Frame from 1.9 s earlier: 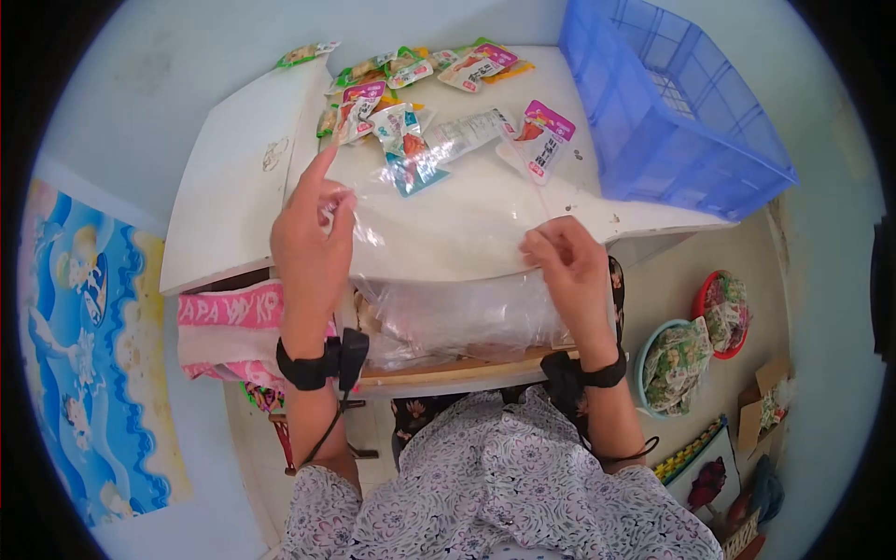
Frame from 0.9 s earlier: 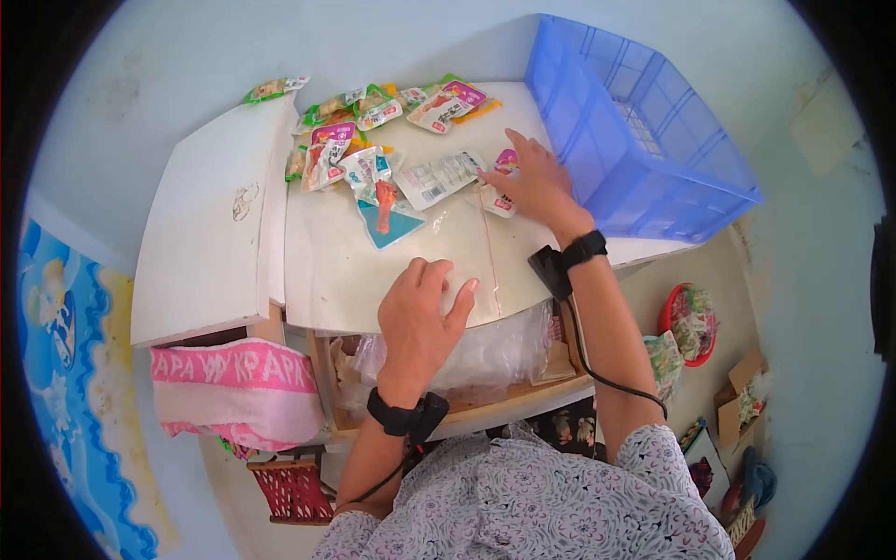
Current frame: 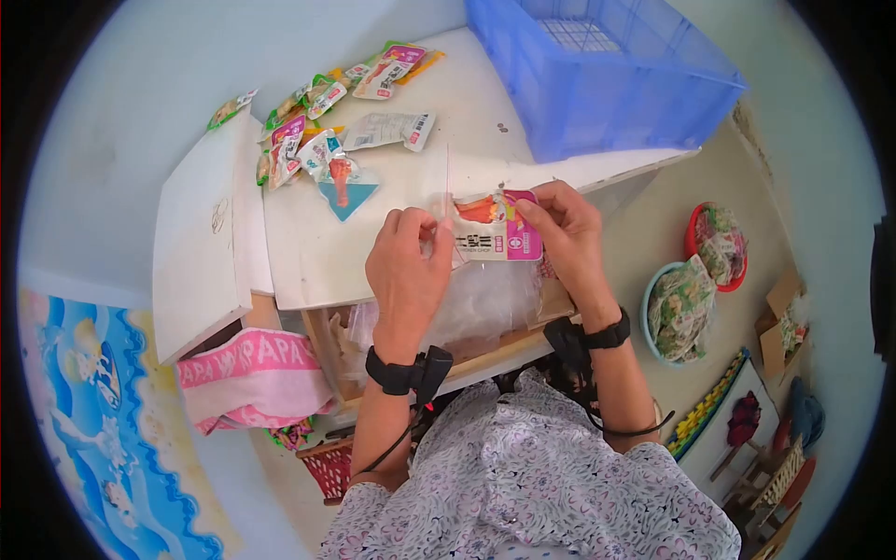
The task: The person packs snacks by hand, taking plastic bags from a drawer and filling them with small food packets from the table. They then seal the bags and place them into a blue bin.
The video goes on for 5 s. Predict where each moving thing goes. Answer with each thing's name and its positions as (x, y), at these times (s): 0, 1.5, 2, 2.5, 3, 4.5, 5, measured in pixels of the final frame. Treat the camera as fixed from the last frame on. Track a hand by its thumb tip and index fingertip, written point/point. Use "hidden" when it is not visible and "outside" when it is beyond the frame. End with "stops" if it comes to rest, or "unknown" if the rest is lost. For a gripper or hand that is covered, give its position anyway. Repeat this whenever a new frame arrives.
clear zip plastic bag: (371, 224) (378, 214) (368, 210) (329, 228) (317, 237) (328, 236) (326, 244)
pink and white snack packet: (493, 227) (498, 212) (401, 205) (352, 239) (347, 241) (353, 239) (330, 258)
pink and white snack packet: (389, 133) (389, 133) (389, 133) (377, 131) (391, 108) (454, 240) (445, 212)
left hand: (450, 225)/(430, 228) (448, 225)/(440, 226) (458, 226)/(456, 219) (412, 235)/(410, 231) (407, 239)/(405, 234) (399, 242)/(402, 236) (401, 239)/(395, 236)
right hand: (524, 204)/(525, 204) (537, 196)/(542, 193) (436, 193)/(427, 176) (401, 132)/(410, 123) (393, 106)/(399, 105) (489, 223)/(486, 220) (477, 210)/(480, 221)

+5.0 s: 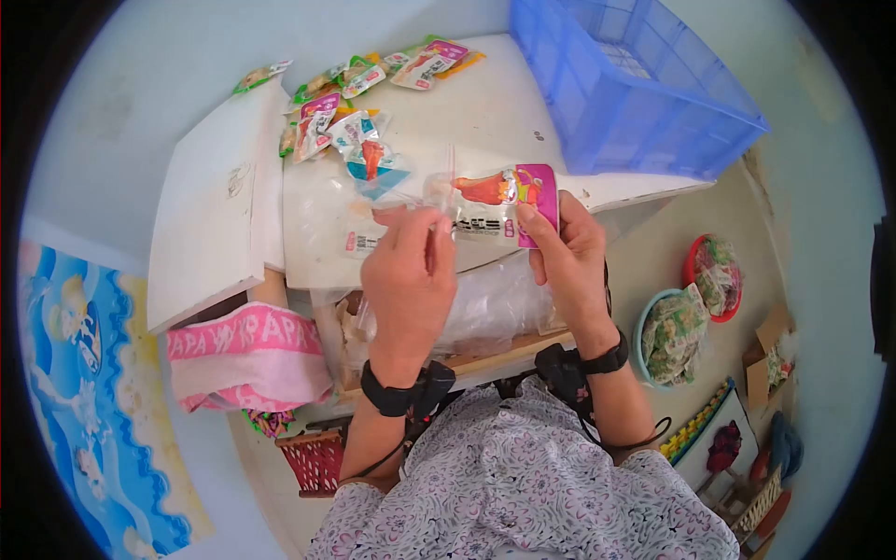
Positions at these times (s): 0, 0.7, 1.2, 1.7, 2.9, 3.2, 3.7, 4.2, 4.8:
clear zip plastic bag: (375, 217) (373, 233) (395, 224) (407, 212) (429, 204) (429, 204) (441, 206) (413, 204) (403, 202)
pink and white snack packet: (367, 235) (350, 275) (429, 264) (445, 233) (420, 230) (420, 230) hidden hidden hidden
pink and white snack packet: (497, 204) (389, 220) (401, 214) (414, 177) (457, 164) (457, 164) (478, 180) (456, 168) hidden
pink and white snack packet: (315, 126) (315, 126) (315, 126) (315, 126) (315, 68) (508, 185) (592, 205) (534, 190) (401, 185)
left hand: (444, 226)/(438, 222) (442, 234)/(437, 223) (428, 255)/(415, 223) (436, 201)/(427, 170) (312, 107)/(299, 103) (466, 213)/(452, 192) (506, 198)/(472, 180) (474, 195)/(467, 195) (473, 184)/(469, 180)
right hand: (524, 208)/(523, 220) (444, 251)/(447, 248) (475, 218)/(475, 214) (503, 185)/(496, 170) (514, 178)/(510, 168) (557, 194)/(539, 190) (628, 220)/(620, 226) (572, 198)/(566, 206) (448, 188)/(437, 190)

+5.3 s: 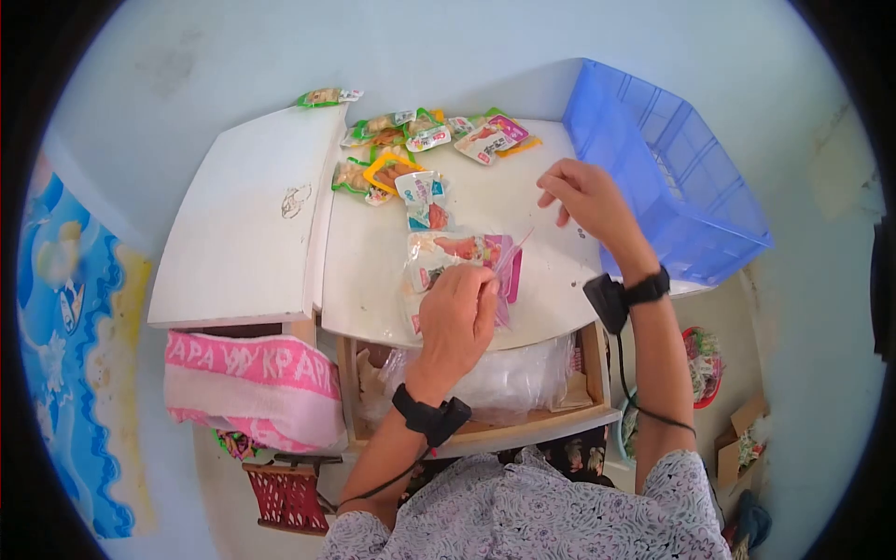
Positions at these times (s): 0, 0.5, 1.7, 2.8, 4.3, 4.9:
clear zip plastic bag: (455, 269) (446, 268) (456, 274) (480, 293) (472, 255) (473, 250)
pink and white snack packet: (462, 259) (452, 256) (467, 258) (489, 265) hidden hidden
pink and white snack packet: (490, 139) (491, 138) (587, 230) (490, 306) (478, 272) (484, 263)
left hand: (493, 286)/(490, 281) (491, 289)/(489, 285) (501, 288)/(497, 284) (471, 299)/(451, 261) (468, 322)/(382, 262) (490, 302)/(453, 253)
right hand: (545, 181)/(544, 191) (495, 138)/(515, 117) (624, 241)/(624, 243) (539, 319)/(539, 324) (503, 187)/(440, 149) (520, 207)/(488, 150)

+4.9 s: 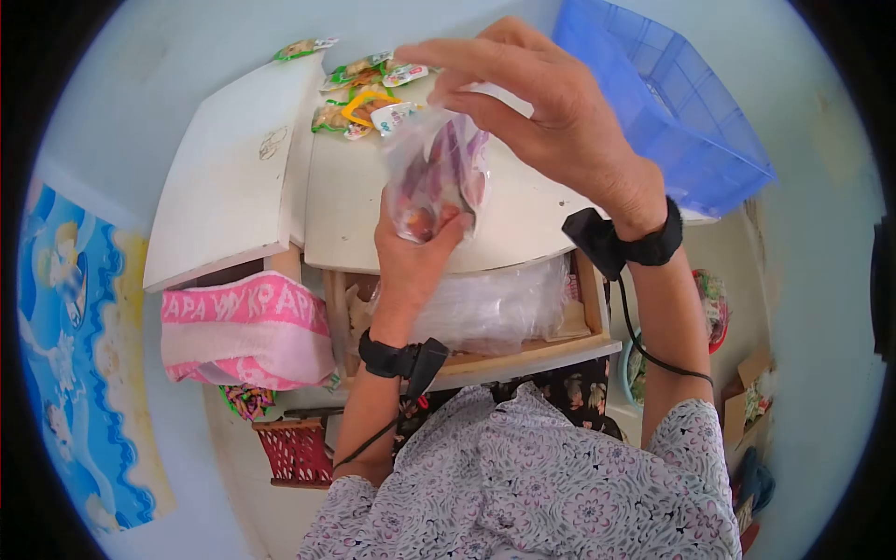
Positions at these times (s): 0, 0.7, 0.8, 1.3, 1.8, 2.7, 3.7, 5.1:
clear zip plastic bag: (441, 161) (441, 193) (442, 184) (431, 175) (477, 153) (457, 150) (484, 146) (473, 164)
pink and white snack packet: (455, 175) (462, 219) (477, 209) (479, 186) (500, 169) (502, 172) (526, 174) hidden
left hand: (465, 217)/(425, 171) (422, 248)/(463, 214) (429, 259)/(472, 215) (491, 264)/(485, 214) (464, 214)/(447, 176) (461, 205)/(451, 185) (474, 200)/(465, 171) (471, 202)/(457, 156)
right hand: (473, 102)/(424, 44) (517, 213)/(523, 194) (537, 204)/(541, 189) (534, 176)/(538, 176) (525, 172)/(524, 165) (482, 201)/(526, 129) (513, 189)/(516, 157) (536, 133)/(529, 122)

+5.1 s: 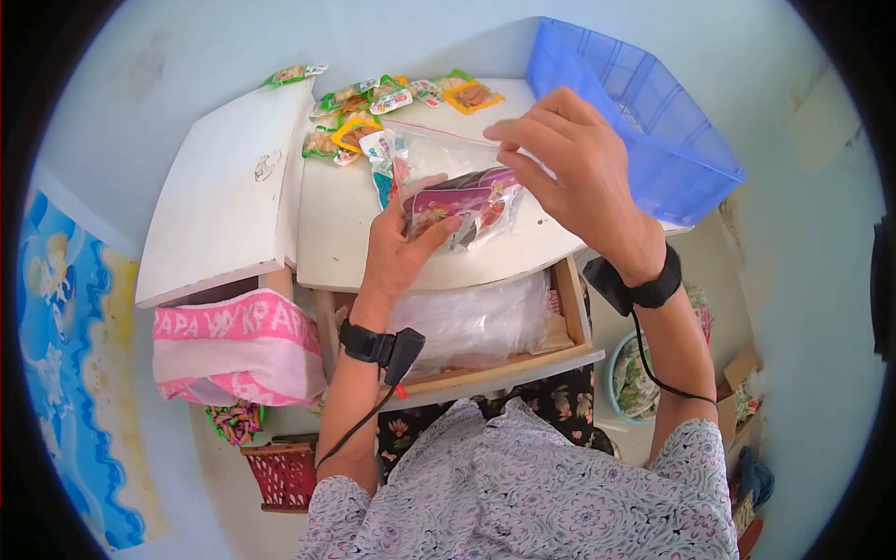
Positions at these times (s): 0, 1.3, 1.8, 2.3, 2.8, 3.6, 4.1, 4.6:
clear zip plastic bag: (459, 185) (455, 183) (467, 179) (448, 193) (449, 194) (454, 203) (442, 192) (460, 185)
left hand: (457, 221)/(443, 179) (438, 217)/(435, 200) (433, 215)/(435, 199) (430, 214)/(439, 201) (411, 209)/(430, 203) (464, 238)/(416, 176) (426, 226)/(400, 189) (448, 218)/(417, 173)
right hand: (516, 154)/(510, 145) (471, 141)/(473, 125) (499, 146)/(501, 131) (474, 183)/(460, 177) (474, 178)/(475, 170) (469, 186)/(479, 177) (504, 169)/(520, 81) (512, 170)/(493, 168)

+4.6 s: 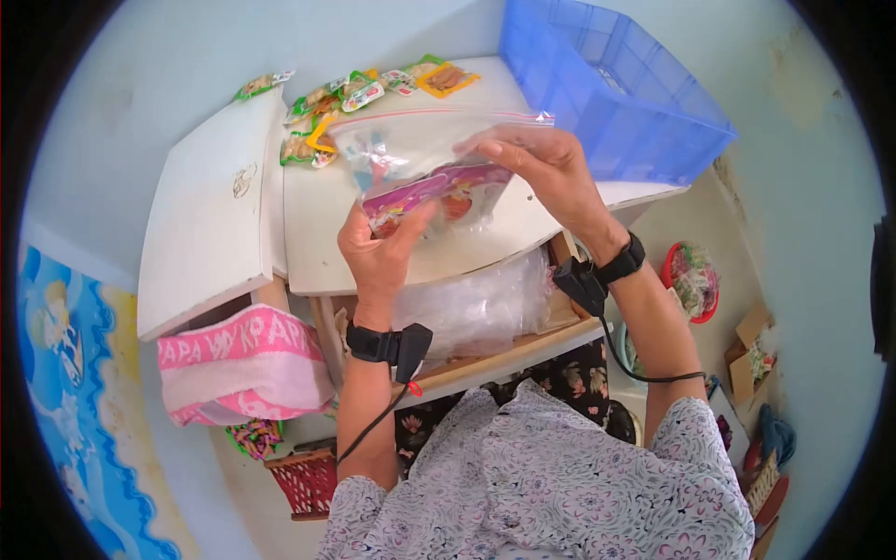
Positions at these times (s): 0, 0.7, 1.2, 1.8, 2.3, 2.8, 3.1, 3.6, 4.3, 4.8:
clear zip plastic bag: (437, 171) (448, 189) (446, 187) (431, 208) (647, 9) (669, 96) (667, 111) stops
left hand: (429, 206)/(392, 165) (456, 224)/(372, 149) (443, 215)/(424, 187) (434, 250)/(413, 210) (426, 241)/(401, 182) (420, 236)/(405, 186) (418, 233)/(405, 188) (421, 235)/(413, 196) (394, 337)/(389, 323) (427, 351)/(424, 343)
right hand: (487, 148)/(467, 149) (483, 161)/(502, 178) (493, 126)/(500, 112) (479, 197)/(479, 193) (670, 4)/(669, 6) (692, 94)/(694, 94) (692, 113)/(694, 107) (658, 63)/(657, 53) (546, 326)/(542, 321) (544, 325)/(540, 320)

